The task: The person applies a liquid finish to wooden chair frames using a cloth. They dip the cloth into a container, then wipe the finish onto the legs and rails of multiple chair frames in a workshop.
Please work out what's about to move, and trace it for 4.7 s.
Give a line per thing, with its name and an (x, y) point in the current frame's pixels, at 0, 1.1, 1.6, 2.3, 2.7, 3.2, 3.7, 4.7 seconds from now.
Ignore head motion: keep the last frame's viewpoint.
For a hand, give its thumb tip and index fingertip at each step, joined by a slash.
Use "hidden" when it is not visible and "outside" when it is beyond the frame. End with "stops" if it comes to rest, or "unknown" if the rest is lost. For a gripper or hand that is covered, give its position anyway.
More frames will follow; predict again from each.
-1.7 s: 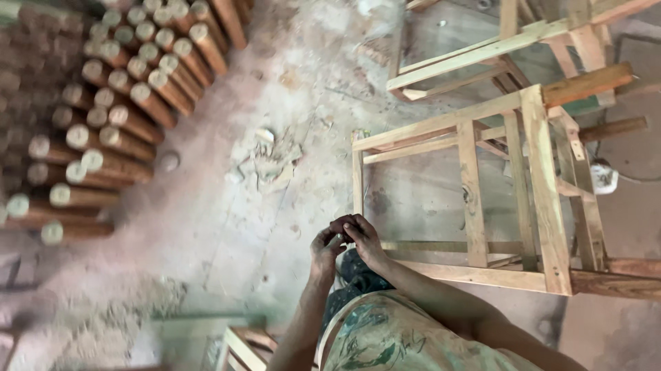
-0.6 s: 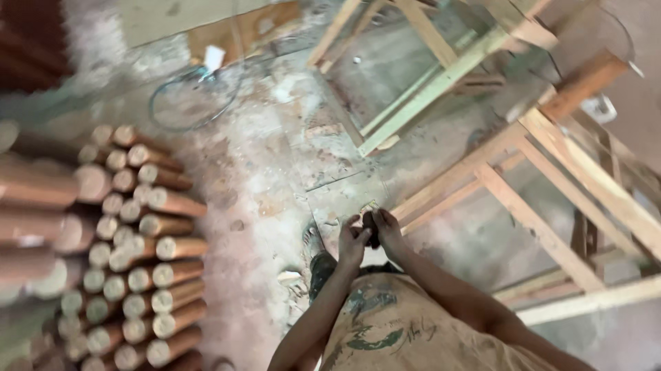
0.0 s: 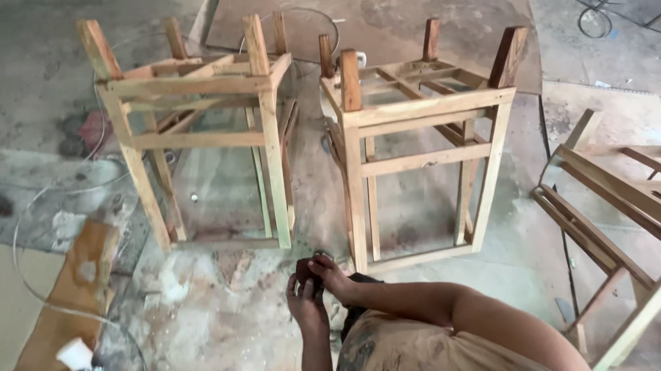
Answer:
dark brown stained cloth: (308, 272) (327, 84) (362, 103) (366, 81) (358, 123) (367, 117) (360, 79) (368, 295)
left hand: (308, 281)/(294, 273) (235, 250)/(232, 253) (266, 229)/(265, 232) (260, 238)/(260, 242) (262, 236)/(259, 240) (263, 237)/(257, 243) (259, 216)/(252, 221) (236, 230)/(229, 232)
right hand: (307, 258)/(304, 257) (327, 81)/(324, 78) (359, 112)/(356, 101) (361, 99)/(363, 90) (360, 134)/(358, 131) (374, 124)/(362, 123) (353, 94)/(355, 89) (373, 290)/(373, 281)

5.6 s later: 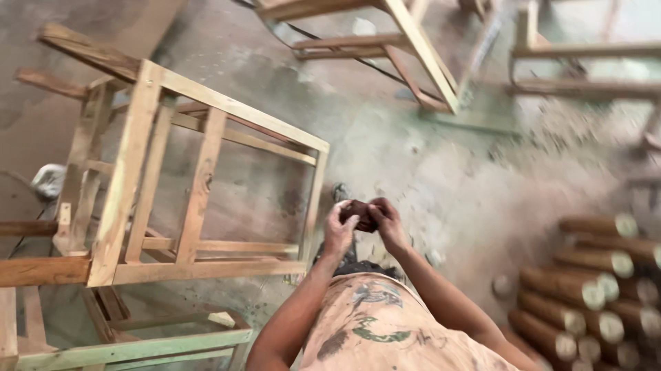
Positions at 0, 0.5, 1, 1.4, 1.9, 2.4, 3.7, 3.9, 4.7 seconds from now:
dark brown stained cloth: (359, 214) (336, 77) outside outside outside outside outside outside outside
white plastic stain container: (50, 181) (50, 181) (50, 181) (50, 181) (50, 181) (50, 181) (50, 181) (51, 186) outside
left hand: (357, 215)/(351, 201) (331, 76)/(328, 75) outside outside outside outside (48, 166)/(65, 183) (50, 169)/(65, 188) outside
right hand: (370, 205)/(367, 205) (341, 60)/(339, 65) outside outside outside outside outside outside outside

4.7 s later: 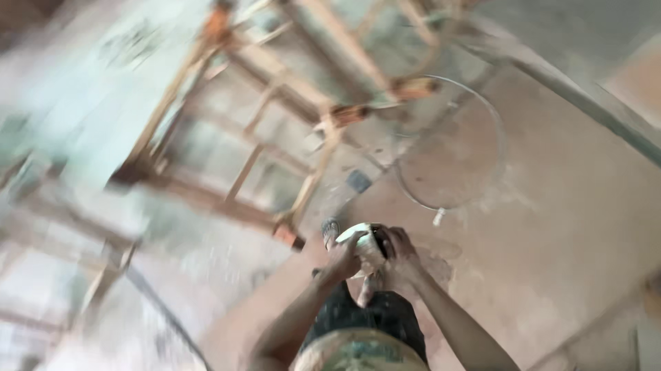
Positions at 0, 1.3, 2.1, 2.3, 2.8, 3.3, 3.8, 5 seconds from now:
dark brown stained cloth: (383, 241) (117, 292) (11, 190) (7, 171) (17, 140) (48, 136) (29, 132) outside
white plastic stain container: (362, 248) (95, 319) (10, 209) (0, 189) (17, 154) (56, 156) (55, 163) (55, 163)
left hand: (354, 256)/(364, 230) (102, 330)/(73, 316) (16, 200)/outside (5, 181)/outside (19, 149)/(8, 147) (56, 154)/(49, 152) (45, 165)/(40, 173) (22, 242)/(31, 252)
right hand: (387, 240)/(384, 227) (102, 317)/(106, 318) (3, 198)/(13, 198) (1, 179)/(6, 178) (12, 145)/(16, 144) (44, 141)/(48, 141) (21, 134)/(28, 135) outside

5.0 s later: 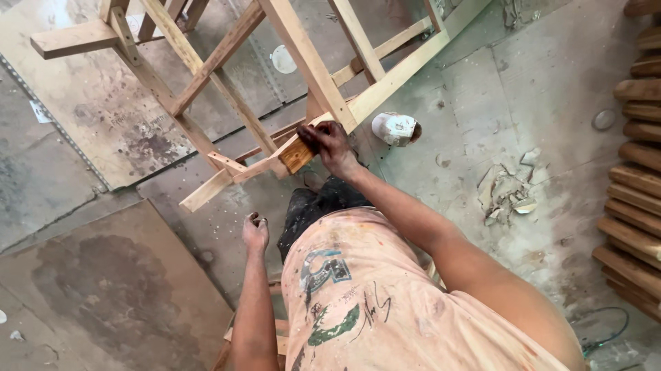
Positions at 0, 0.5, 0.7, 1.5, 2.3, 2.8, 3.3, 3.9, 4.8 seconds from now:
dark brown stained cloth: (310, 136) (342, 142) (335, 131) (297, 135) (341, 122) (301, 155) (298, 142) (284, 141) (303, 144)
left hand: (265, 210)/(255, 203) (288, 202)/(278, 192) (287, 208)/(277, 200) (279, 213)/(270, 208) (309, 233)/(300, 230) (314, 233)/(306, 231) (313, 221)/(306, 219) (280, 204)/(271, 204) (314, 233)/(308, 232)
right hand: (320, 139)/(301, 123) (348, 146)/(338, 131) (342, 139)/(336, 119) (307, 144)/(284, 138) (340, 125)/(342, 125) (310, 155)/(296, 155) (309, 143)/(288, 151) (296, 140)/(273, 146) (325, 143)/(301, 153)

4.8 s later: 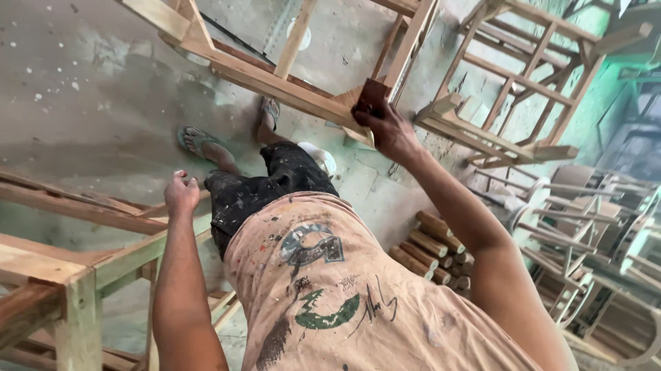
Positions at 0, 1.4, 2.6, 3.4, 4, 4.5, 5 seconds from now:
dark brown stained cloth: (362, 111) (348, 99) (369, 101) (372, 121) (368, 124) (256, 53) (161, 46)
left hand: (194, 179)/(184, 172) (238, 219)/(228, 217) (217, 198)/(212, 197) (253, 216)/(246, 214) (248, 197)/(241, 195) (212, 173)/(205, 169) (157, 168)/(154, 164)
right hand: (376, 128)/(354, 114) (355, 112)/(348, 106) (378, 97)/(364, 113) (374, 124)/(372, 126) (378, 122)/(369, 135) (254, 58)/(244, 52) (162, 55)/(167, 30)

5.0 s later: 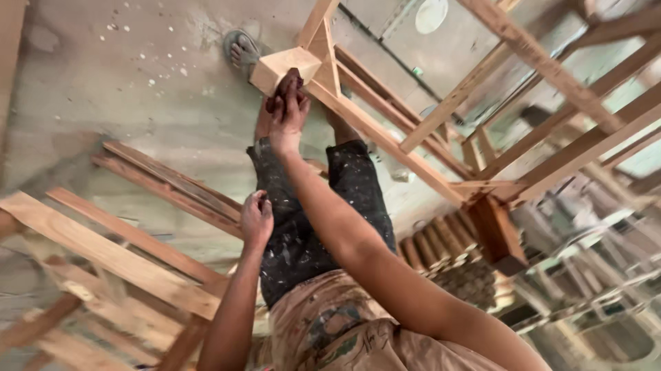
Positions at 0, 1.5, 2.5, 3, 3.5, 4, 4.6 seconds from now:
dark brown stained cloth: (286, 89) (287, 77) (292, 54) (274, 54) (252, 95) (224, 73) (229, 95)
left hand: (267, 201)/(263, 193) (246, 194)/(246, 187) (271, 200)/(269, 195) (276, 199)/(273, 194) (251, 171)/(249, 166) (172, 109)/(172, 98) (63, 26)/(73, 16)
right hand: (286, 97)/(295, 72) (284, 100)/(285, 75) (297, 63)/(281, 50) (286, 69)/(268, 53) (263, 114)/(242, 101) (212, 98)/(206, 80) (215, 94)/(231, 80)

